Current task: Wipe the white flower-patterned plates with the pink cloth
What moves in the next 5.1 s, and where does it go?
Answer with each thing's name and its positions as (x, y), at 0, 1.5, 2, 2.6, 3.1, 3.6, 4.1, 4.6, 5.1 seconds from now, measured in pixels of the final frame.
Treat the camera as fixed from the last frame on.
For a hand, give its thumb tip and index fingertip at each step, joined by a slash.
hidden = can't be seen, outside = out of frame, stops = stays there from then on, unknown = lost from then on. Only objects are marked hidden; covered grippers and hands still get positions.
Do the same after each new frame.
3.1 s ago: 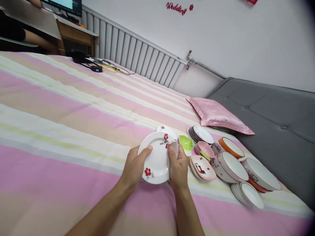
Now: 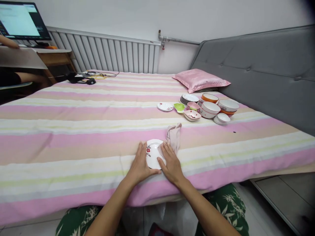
white plate with red flowers: (155, 153) (156, 155) (154, 156) (150, 152) (145, 158) (147, 156) (151, 156) (149, 152) (149, 149)
pink cloth: (173, 138) (214, 115) (191, 156) (183, 156) (184, 155) (187, 156) (187, 158) (182, 158) (181, 158)
left hand: (161, 171)/(147, 143) (158, 171)/(146, 145) (159, 172)/(144, 143) (150, 170)/(141, 146) (151, 170)/(139, 144) (152, 171)/(139, 143) (152, 172)/(140, 144) (147, 169)/(140, 144) (144, 168)/(139, 144)
right hand: (160, 158)/(161, 145) (242, 103)/(242, 98) (161, 150)/(158, 149) (150, 176)/(142, 164) (144, 159)/(141, 150) (150, 156)/(154, 146) (155, 173)/(155, 159) (148, 178)/(143, 166) (142, 172)/(138, 160)

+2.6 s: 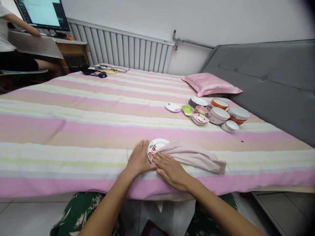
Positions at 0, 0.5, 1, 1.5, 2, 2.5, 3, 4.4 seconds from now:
white plate with red flowers: (157, 148) (153, 153) (155, 151) (159, 152) (157, 148) (157, 145) (157, 143) (158, 151)
left hand: (156, 166)/(149, 141) (158, 165)/(148, 139) (159, 167)/(148, 139) (159, 168)/(148, 139) (154, 165)/(149, 139) (150, 163)/(147, 139) (152, 161)/(145, 137) (159, 166)/(148, 138)
right hand: (158, 170)/(151, 159) (152, 154)/(149, 145) (158, 152)/(162, 144) (162, 169)/(163, 156) (156, 172)/(151, 161) (150, 166)/(146, 155) (148, 158)/(147, 147) (163, 162)/(166, 151)

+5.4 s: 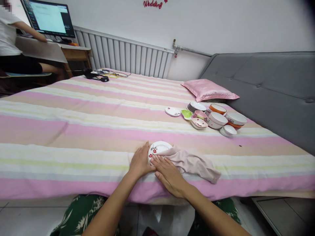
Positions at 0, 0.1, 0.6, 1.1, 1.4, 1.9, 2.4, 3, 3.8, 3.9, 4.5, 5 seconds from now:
white plate with red flowers: (159, 150) (159, 150) (159, 150) (159, 150) (157, 148) (157, 146) (155, 156) (158, 154) (160, 152) (160, 151) (159, 149) (157, 152)
right hand: (156, 173)/(151, 161) (155, 173)/(150, 160) (158, 166)/(150, 160) (157, 165)/(151, 163) (152, 161)/(147, 160) (150, 154)/(146, 151) (154, 145)/(151, 144) (165, 152)/(162, 147) (162, 170)/(156, 161) (160, 169)/(153, 160) (155, 159)/(152, 149) (159, 156)/(159, 146)

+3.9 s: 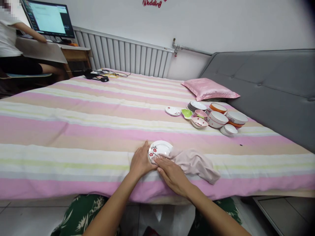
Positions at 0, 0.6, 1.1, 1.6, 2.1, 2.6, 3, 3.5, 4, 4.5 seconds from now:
white plate with red flowers: (160, 151) (159, 149) (157, 152) (160, 152) (160, 149) (160, 148) (159, 147) (156, 155) (158, 154) (160, 151)
pink cloth: (194, 163) (195, 163) (197, 164) (196, 164) (194, 163) (194, 163) (194, 163) (195, 163) (196, 162) (183, 161)
left hand: (157, 166)/(148, 140) (157, 163)/(148, 140) (160, 167)/(148, 140) (161, 167)/(148, 140) (152, 162)/(148, 141) (158, 165)/(148, 140) stops
right hand: (159, 169)/(153, 160) (155, 159)/(152, 149) (158, 156)/(159, 146) (162, 167)/(161, 155) (154, 167)/(148, 157) (155, 159)/(150, 150) (153, 156)/(150, 159) (154, 142)/(153, 144) (161, 141)/(160, 141) (169, 139)/(166, 136)

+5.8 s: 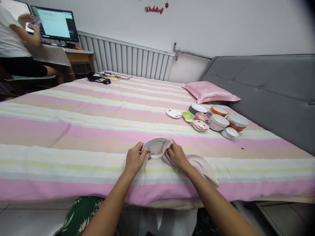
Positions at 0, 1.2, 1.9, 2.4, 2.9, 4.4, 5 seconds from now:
white plate with red flowers: (155, 148) (154, 152) (148, 152) (152, 152) (152, 149) (153, 149) (155, 150)
pink cloth: (193, 164) (170, 164) (169, 166) (172, 168) stops
left hand: (148, 149)/(147, 152) (149, 152)/(154, 147) (146, 153)/(150, 153) (149, 152)/(152, 149) (150, 150)/(151, 146) stops
right hand: (168, 146)/(166, 147) (156, 130)/(148, 133) (154, 149)/(146, 145) (157, 146)/(156, 148) (159, 144)/(159, 144) (163, 145)/(163, 147) (167, 147)/(167, 148)

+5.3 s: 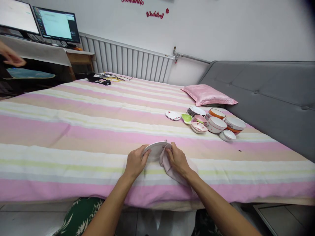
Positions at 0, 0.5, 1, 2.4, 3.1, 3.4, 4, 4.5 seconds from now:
white plate with red flowers: (156, 150) (154, 152) (154, 151) (151, 150) (152, 151) (150, 155) (150, 151) (149, 150)
pink cloth: (174, 169) (173, 170) (174, 169) (174, 167) (174, 171) (173, 172) (173, 168) (174, 162)
left hand: (150, 150)/(152, 147) (151, 153)/(154, 152) (150, 151)/(153, 147) (150, 151)/(152, 148) (154, 154)/(153, 145) (157, 158)/(154, 142) (149, 150)/(152, 147) (148, 150)/(150, 147)
right hand: (169, 148)/(168, 149) (165, 148)/(163, 150) (166, 148)/(166, 149) (166, 146)/(164, 147) (164, 147)/(165, 148) (160, 150)/(160, 151) (166, 157)/(164, 149) (175, 152)/(172, 148)

